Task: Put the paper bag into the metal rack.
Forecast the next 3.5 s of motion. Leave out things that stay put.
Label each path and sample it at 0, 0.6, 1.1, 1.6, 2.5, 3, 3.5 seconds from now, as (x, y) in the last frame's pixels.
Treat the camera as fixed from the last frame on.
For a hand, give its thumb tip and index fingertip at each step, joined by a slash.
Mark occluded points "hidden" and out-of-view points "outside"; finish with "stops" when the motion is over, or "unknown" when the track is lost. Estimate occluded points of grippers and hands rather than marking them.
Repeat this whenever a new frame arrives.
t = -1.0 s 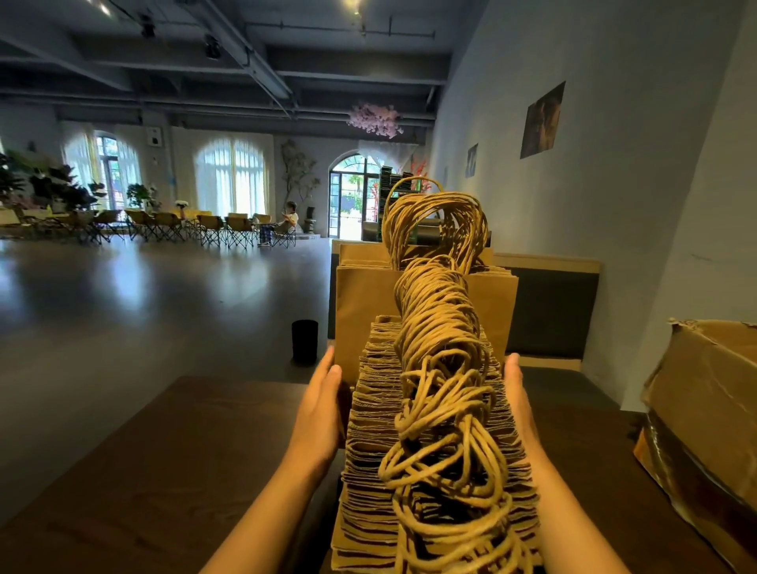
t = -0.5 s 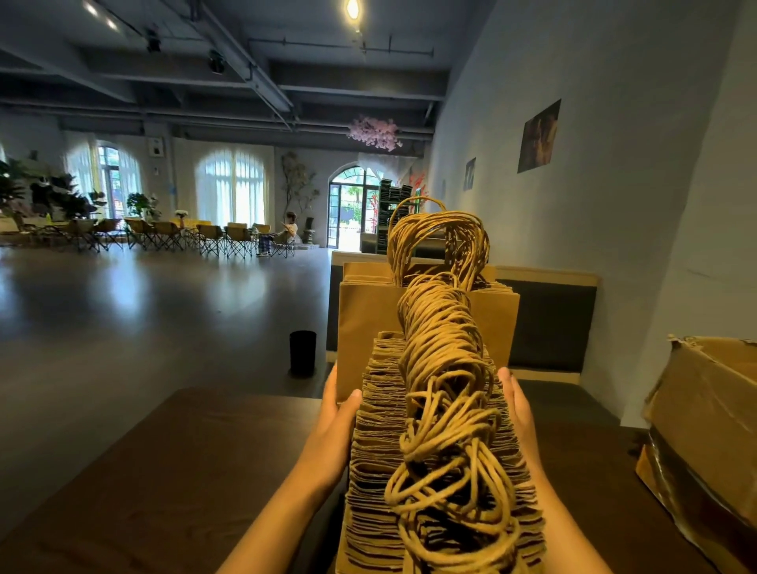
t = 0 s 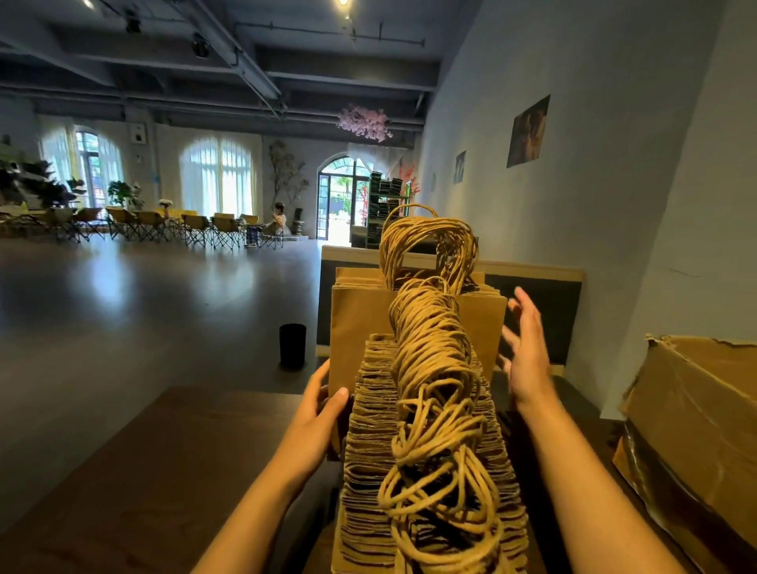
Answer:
left hand: (347, 385)/(339, 358) (345, 391)/(354, 383) unknown
right hand: (525, 297)/(510, 284) (513, 314)/(487, 321) unknown

